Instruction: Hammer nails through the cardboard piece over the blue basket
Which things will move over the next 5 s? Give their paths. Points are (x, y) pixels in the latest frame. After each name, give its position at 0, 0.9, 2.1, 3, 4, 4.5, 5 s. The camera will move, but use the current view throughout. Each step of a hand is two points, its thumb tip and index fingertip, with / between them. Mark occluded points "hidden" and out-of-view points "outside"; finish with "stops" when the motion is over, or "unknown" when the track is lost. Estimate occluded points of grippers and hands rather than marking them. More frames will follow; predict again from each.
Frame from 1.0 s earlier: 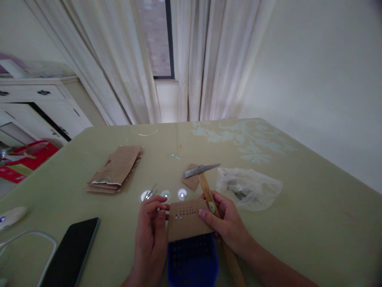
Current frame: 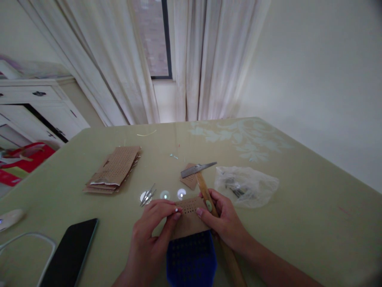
wooden-handled hammer: (210, 206) (222, 222) (215, 225) (217, 199) (214, 202) (213, 202) (234, 214)
steel nail: (177, 210) (180, 212) (178, 219) stops
steel nail: hidden hidden hidden (147, 193) (182, 207) (184, 209) (185, 211)
left hand: (175, 212)/(179, 212) (179, 213)/(188, 211) (186, 222)/(183, 200) (143, 195)/(142, 197) (181, 209)/(184, 211) (183, 210)/(186, 214) (184, 212)/(190, 215)
right hand: (196, 209)/(197, 200) (226, 236)/(226, 246) (215, 234)/(219, 244) (210, 188)/(201, 190) (201, 203)/(198, 195) (202, 199)/(198, 194) (235, 227)/(241, 241)

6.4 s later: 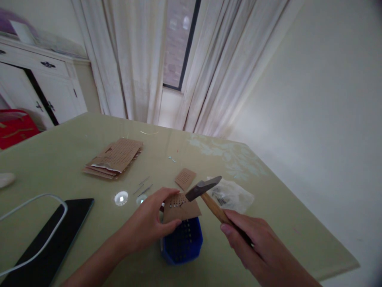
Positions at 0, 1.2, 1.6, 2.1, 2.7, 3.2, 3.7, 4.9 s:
wooden-handled hammer: (222, 216) (209, 196) (207, 195) (205, 198) (203, 201) (217, 195) (219, 213) (210, 221)
perforated cardboard piece: (181, 207) (183, 214) (183, 214) (183, 214) (186, 214) (187, 212) (188, 214) (184, 212)
steel nail: hidden hidden (138, 191) (177, 198) (180, 203) (183, 202) (184, 205) hidden
left hand: (176, 219)/(179, 193) (164, 195)/(162, 192) (138, 188)/(135, 195) (176, 194)/(176, 196) (182, 204)/(185, 207) (183, 205)/(187, 208) (183, 205)/(189, 209) (186, 218)/(188, 197)
right hand: (221, 226)/(222, 238) (205, 182)/(197, 185) (205, 185)/(198, 189) (199, 196)/(192, 193) (194, 202)/(190, 196) (213, 192)/(205, 195) (223, 222)/(225, 234) (214, 230)/(212, 239)

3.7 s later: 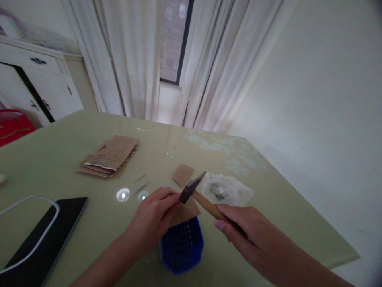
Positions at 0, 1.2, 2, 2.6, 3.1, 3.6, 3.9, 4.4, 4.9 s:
wooden-handled hammer: (214, 210) (206, 218) (207, 192) (202, 199) (202, 201) (202, 201) (202, 201) (211, 197) (218, 214)
steel nail: hidden hidden (144, 177) (189, 194) (188, 195) (188, 194) (188, 195) (188, 196) (185, 203)
left hand: (178, 202)/(185, 205) (182, 215)/(184, 194) (142, 177)/(141, 180) (181, 192)/(179, 195) (180, 198)/(181, 202) (179, 198)/(181, 202) (179, 198)/(181, 202) (181, 200)/(183, 204) (181, 201)/(187, 205)
right hand: (219, 220)/(220, 232) (209, 227)/(208, 236) (204, 186)/(197, 189) (195, 202)/(189, 195) (193, 203)/(188, 196) (193, 203)/(188, 196) (193, 203)/(188, 196) (205, 194)/(201, 202) (227, 227)/(224, 235)

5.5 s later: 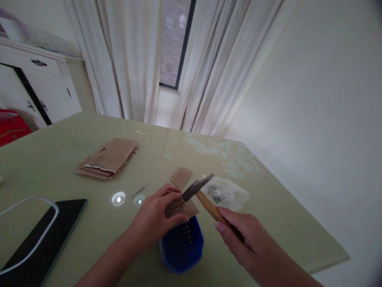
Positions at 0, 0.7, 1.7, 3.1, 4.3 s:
wooden-handled hammer: (215, 213) (207, 208) (208, 193) (199, 203) (214, 212)
perforated cardboard piece: (182, 209) (181, 209) (177, 212) (176, 217) (180, 217)
left hand: (183, 213)/(185, 201) (183, 215)/(184, 195) (170, 192)/(171, 186) (176, 203)/(178, 207) (179, 206)/(184, 210)
right hand: (216, 224)/(215, 234) (210, 215)/(210, 224) (203, 184)/(196, 184) (191, 203)/(187, 197) (220, 223)/(217, 234)

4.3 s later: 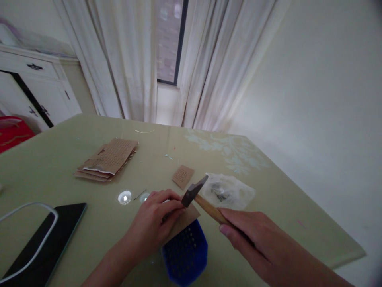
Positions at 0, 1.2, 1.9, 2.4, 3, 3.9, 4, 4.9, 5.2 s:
wooden-handled hammer: (217, 214) (216, 197) (204, 200) (203, 203) (215, 198) (228, 217) (221, 218) (199, 179) (197, 186)
steel nail: (140, 195) (140, 195) (150, 182) (179, 203) (184, 205) (187, 205) (186, 207) hidden hidden
left hand: (181, 207)/(186, 211) (183, 210)/(184, 189) (148, 186)/(149, 187) (180, 206)/(181, 207) (181, 207)/(187, 209) (184, 208)/(189, 211) (186, 212)/(189, 208) (180, 208)/(176, 202) (178, 202)/(175, 206)
right hand: (223, 227)/(221, 238) (211, 197)/(209, 208) (195, 200)/(190, 197) (192, 204)/(186, 199) (210, 197)/(210, 211) (224, 228)/(222, 237) (223, 230)/(219, 238) (198, 180)/(196, 172) (196, 190)/(194, 180)

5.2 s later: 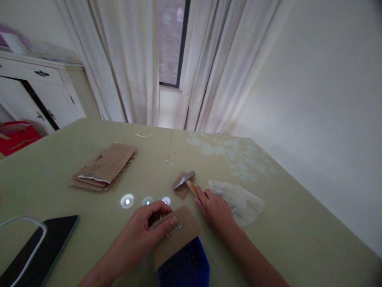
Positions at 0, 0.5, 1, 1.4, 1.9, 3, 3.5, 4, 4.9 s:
perforated cardboard piece: (176, 232) (173, 229) (180, 235) (187, 221) (188, 224) (190, 235) (195, 219) (200, 207) (188, 225)
left hand: (176, 217)/(174, 222) (169, 205)/(170, 210) (170, 215)/(174, 204) (176, 223)/(174, 204) (171, 225)/(175, 209) (168, 242)/(177, 242) (167, 232)/(180, 220) (159, 227)/(165, 226) (166, 222)/(177, 220)
right hand: (198, 200)/(196, 188) (197, 200)/(194, 190) (194, 223)/(187, 215) (190, 223)/(188, 220) (193, 227)/(191, 224) (190, 241)/(192, 227) (194, 222)/(197, 219) (198, 208)/(201, 205) (196, 228)/(193, 218)

